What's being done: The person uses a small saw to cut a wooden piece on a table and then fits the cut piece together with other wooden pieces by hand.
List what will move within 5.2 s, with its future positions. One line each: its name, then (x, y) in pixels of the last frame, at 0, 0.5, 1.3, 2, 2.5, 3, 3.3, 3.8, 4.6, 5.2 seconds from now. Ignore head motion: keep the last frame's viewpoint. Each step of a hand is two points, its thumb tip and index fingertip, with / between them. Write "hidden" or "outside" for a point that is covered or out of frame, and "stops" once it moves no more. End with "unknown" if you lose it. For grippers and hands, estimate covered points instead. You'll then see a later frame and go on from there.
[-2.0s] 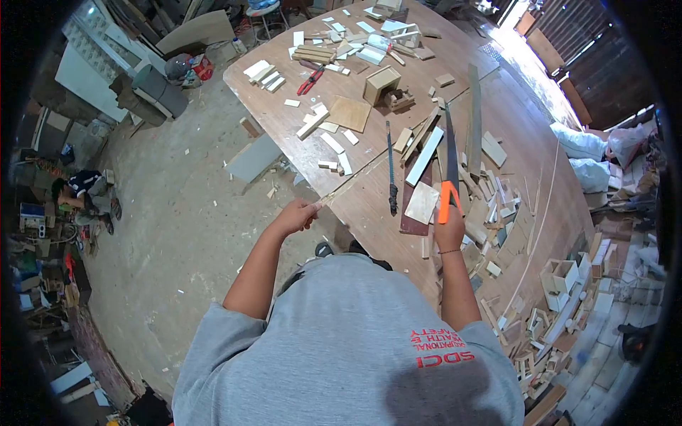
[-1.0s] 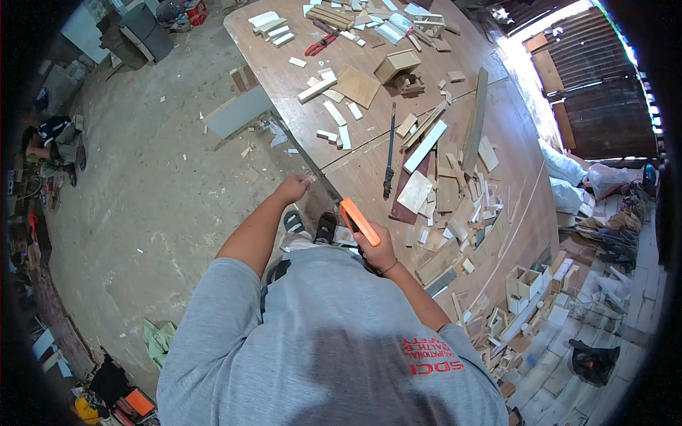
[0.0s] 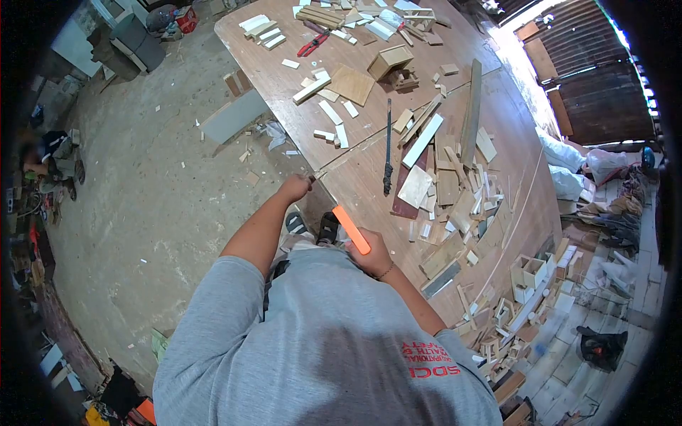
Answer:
hand saw with orange handle: (329, 198) (347, 217) (314, 172) (305, 162) (394, 176) (451, 167) (449, 158) (446, 165) stops
thin hacksaw blade with black grip: (388, 148) (388, 148) (388, 148) (388, 148) (388, 148) (388, 148) (388, 148) (389, 143) (352, 155) (321, 177)
long thin wooden strip: (288, 193) (290, 194) (291, 196) (289, 193) (277, 198) (268, 165) (283, 157) (273, 181) (284, 197) (288, 198)
left hand: (310, 183)/(310, 188) (314, 177)/(307, 188) (314, 180)/(311, 188) (310, 181)/(313, 187) (314, 172)/(305, 184) (319, 161)/(303, 164) (321, 131)/(313, 144) (308, 159)/(304, 173) (315, 177)/(309, 189) (315, 177)/(312, 186)
right hand: (348, 244)/(354, 240) (370, 266)/(370, 241) (332, 213)/(332, 188) (324, 198)/(323, 172) (390, 229)/(403, 205) (431, 207)/(444, 196) (421, 209)/(430, 186) (390, 180)/(399, 167) (363, 181)/(370, 177) (344, 202)/(345, 197)

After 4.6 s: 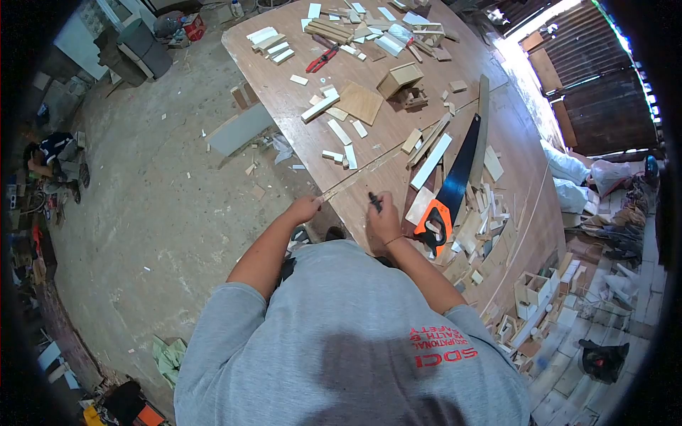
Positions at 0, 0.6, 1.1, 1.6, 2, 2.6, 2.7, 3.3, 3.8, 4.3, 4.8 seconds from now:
thin hacksaw blade with black grip: (360, 177) (329, 199) (330, 200) (332, 201) (326, 202) (331, 205) (330, 205) (320, 194) (318, 192) (332, 212) (328, 204)
right hand: (372, 205)/(379, 200) (352, 226)/(353, 220) (354, 225)/(347, 213) (356, 229)/(353, 214) (353, 236)/(347, 222) (353, 238)/(353, 224) (352, 236)/(352, 221) (342, 230)/(337, 211) (337, 230)/(333, 210) (353, 255)/(348, 233) (353, 234)/(345, 222)

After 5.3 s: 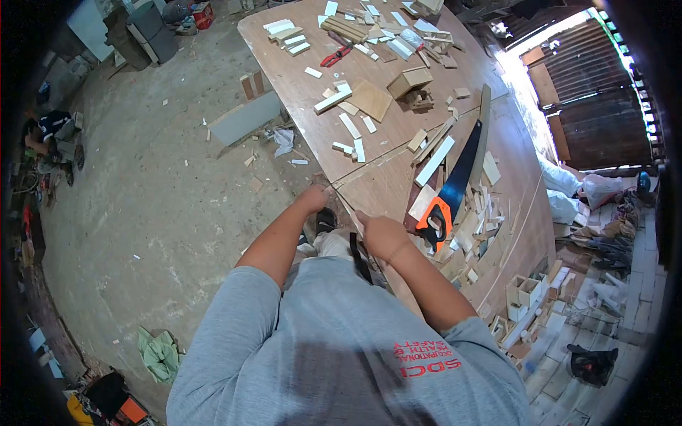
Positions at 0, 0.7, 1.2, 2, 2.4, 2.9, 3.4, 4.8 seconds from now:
thin hacksaw blade with black grip: (340, 196) (345, 197) (334, 188) (335, 193) (327, 183) (323, 177) (318, 170) (334, 192)
right hand: (368, 231)/(359, 213) (371, 240)/(365, 219) (358, 228)/(353, 211) (357, 235)/(349, 213) (348, 222)/(342, 205) (341, 210)/(336, 193) (335, 201)/(330, 184) (356, 229)/(349, 210)

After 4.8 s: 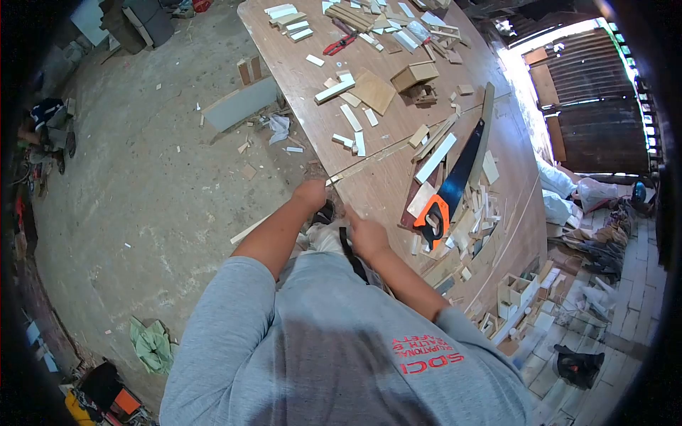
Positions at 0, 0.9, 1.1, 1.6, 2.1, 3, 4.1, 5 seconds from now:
thin hacksaw blade with black grip: (334, 187) (322, 167) (335, 189) (332, 183) (333, 186) (398, 189) (396, 157) (373, 95)
long thin wooden strip: (288, 208) (289, 209) (288, 208) (288, 208) (289, 208) (301, 204) (322, 259) (292, 204)
left hand: (325, 190)/(320, 189) (320, 191)/(321, 188) (319, 193)/(320, 190) (321, 192)/(319, 191) (321, 192)/(319, 189) (347, 204)/(338, 196) (366, 266)/(365, 250) (358, 190)/(355, 179)
right hand: (355, 226)/(348, 206) (339, 193)/(332, 178) (355, 226)/(350, 207) (355, 222)/(347, 201) (354, 219)/(347, 202) (385, 239)/(385, 236) (381, 227)/(372, 232) (369, 180)/(363, 173)

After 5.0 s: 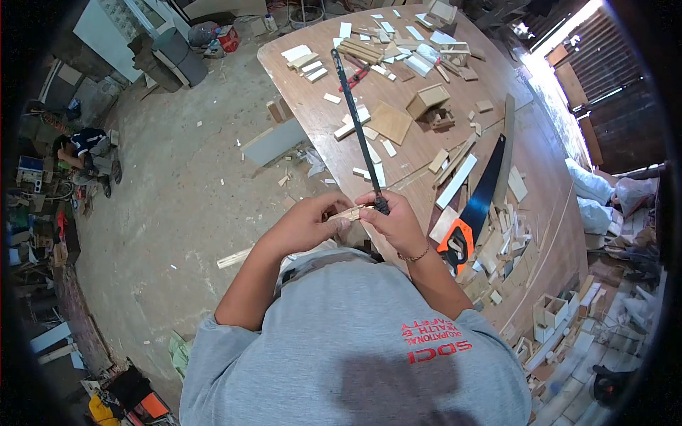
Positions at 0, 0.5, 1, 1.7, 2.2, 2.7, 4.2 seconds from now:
thin hacksaw blade with black grip: (359, 135) (349, 98) (354, 92) (385, 120) (390, 153) (403, 179) (391, 117)
long thin wooden strip: (295, 234) (259, 185) (268, 176) (286, 218) (303, 245) (325, 257) (287, 202)
left hand: (351, 222)/(351, 212) (319, 179)/(321, 161) (318, 178)/(319, 163) (328, 222)/(325, 205) (351, 257)/(338, 239) (370, 271)/(365, 253) (331, 202)/(325, 198)
right hand: (362, 212)/(358, 206) (338, 168)/(334, 159) (345, 164)/(345, 154) (365, 210)/(366, 199) (377, 243)/(375, 220) (386, 268)/(386, 251) (353, 215)/(362, 201)

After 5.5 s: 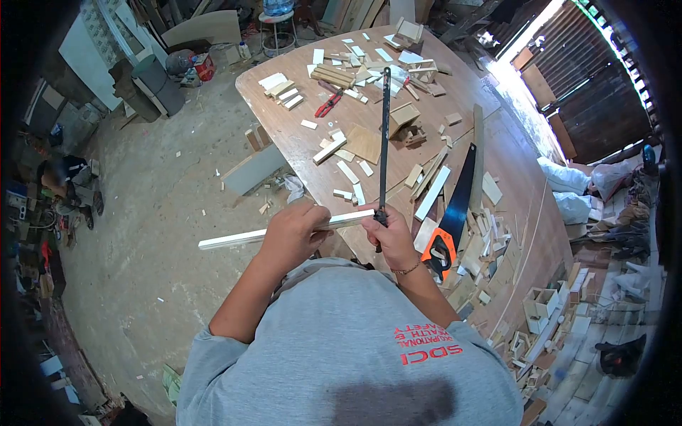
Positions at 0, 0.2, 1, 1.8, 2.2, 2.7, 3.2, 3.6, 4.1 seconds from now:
thin hacksaw blade with black grip: (384, 151) (378, 165) (345, 232) (338, 235) (331, 229) (328, 226) (331, 225) (341, 234) (334, 227)
long thin wooden strip: (288, 230) (297, 237) (305, 254) (305, 257) (303, 260) stops
left hand: (328, 234)/(324, 222) (330, 240)/(326, 230) (331, 236)/(327, 250) (331, 236)/(324, 248) (333, 235)/(323, 244) (333, 236)/(324, 241) (332, 236)/(324, 244) stops
right hand: (363, 221)/(359, 211) (365, 225)/(361, 217) (368, 260)/(363, 242) (357, 258)/(359, 253) (350, 257)/(354, 251) (348, 248)/(354, 248) (348, 250)/(352, 248) (358, 264)/(361, 263) (352, 251)/(355, 247)

